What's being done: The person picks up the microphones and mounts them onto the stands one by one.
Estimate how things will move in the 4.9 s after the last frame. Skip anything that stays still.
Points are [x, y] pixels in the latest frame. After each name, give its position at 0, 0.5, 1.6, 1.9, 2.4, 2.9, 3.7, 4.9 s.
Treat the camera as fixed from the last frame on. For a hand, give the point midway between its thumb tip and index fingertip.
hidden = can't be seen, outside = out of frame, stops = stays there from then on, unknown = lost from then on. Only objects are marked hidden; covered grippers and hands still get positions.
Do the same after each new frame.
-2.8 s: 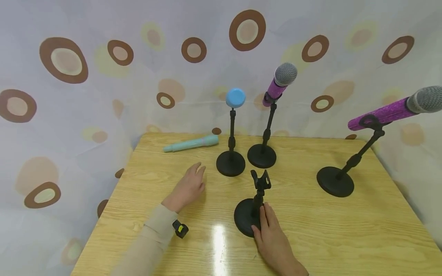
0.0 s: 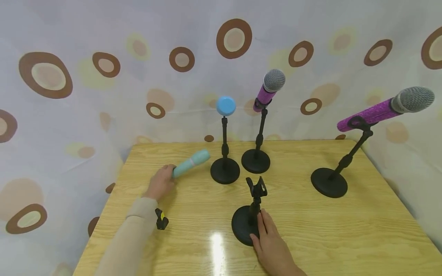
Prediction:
mint green microphone: [186, 166] [202, 174] [236, 161] [254, 166] [269, 190] [262, 195] [264, 196] [266, 202]
left hand: [183, 172] [199, 179] [241, 168] [255, 168] [272, 184] [268, 191] [265, 182] [265, 185]

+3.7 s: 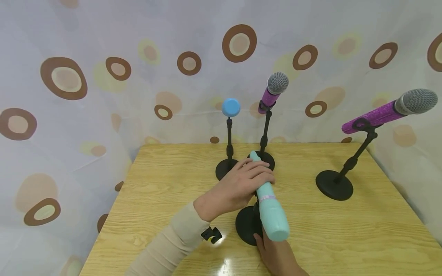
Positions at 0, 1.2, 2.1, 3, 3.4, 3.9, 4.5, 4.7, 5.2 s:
mint green microphone: [267, 195] [269, 200] [268, 204] [267, 202] [266, 188] stops
left hand: [268, 182] [268, 185] [269, 189] [276, 192] [274, 186] [274, 185] [274, 184] stops

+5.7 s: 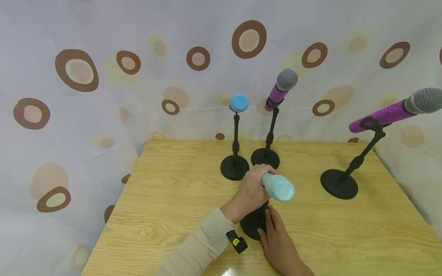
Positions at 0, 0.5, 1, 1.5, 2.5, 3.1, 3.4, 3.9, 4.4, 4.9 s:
left hand: [282, 180] [281, 179] [281, 179] [280, 178] [275, 192] [276, 191] [276, 190] [273, 195] [263, 212] [260, 215]

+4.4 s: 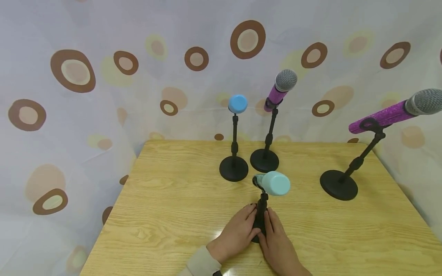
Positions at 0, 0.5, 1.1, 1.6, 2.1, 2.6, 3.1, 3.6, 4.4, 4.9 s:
right hand: [266, 218] [265, 218] [266, 218] [265, 218] [265, 217] [265, 214] [265, 212] [265, 211] [263, 204] [262, 205]

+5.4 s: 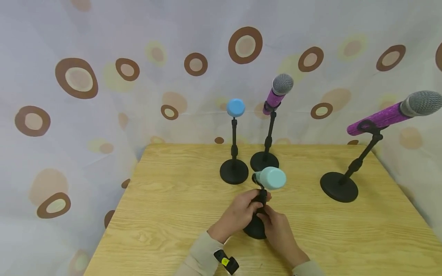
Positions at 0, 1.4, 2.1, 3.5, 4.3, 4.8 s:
mint green microphone: [269, 178] [271, 177] [272, 165] [273, 157] stops
left hand: [270, 196] [271, 195] [274, 186] [276, 181] stops
right hand: [262, 208] [262, 207] [262, 208] [260, 199] stops

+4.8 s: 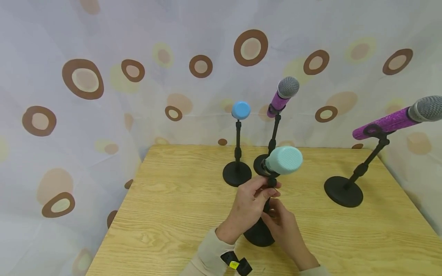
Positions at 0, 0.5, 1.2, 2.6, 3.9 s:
mint green microphone: [280, 161] [280, 162] [280, 160] [279, 158] [277, 128]
black microphone stand: [267, 209] [266, 209] [266, 209] [264, 207] [264, 183]
left hand: [281, 186] [282, 187] [280, 193] [261, 229] [262, 204]
right hand: [265, 204] [264, 204] [264, 202] [267, 230] [268, 204]

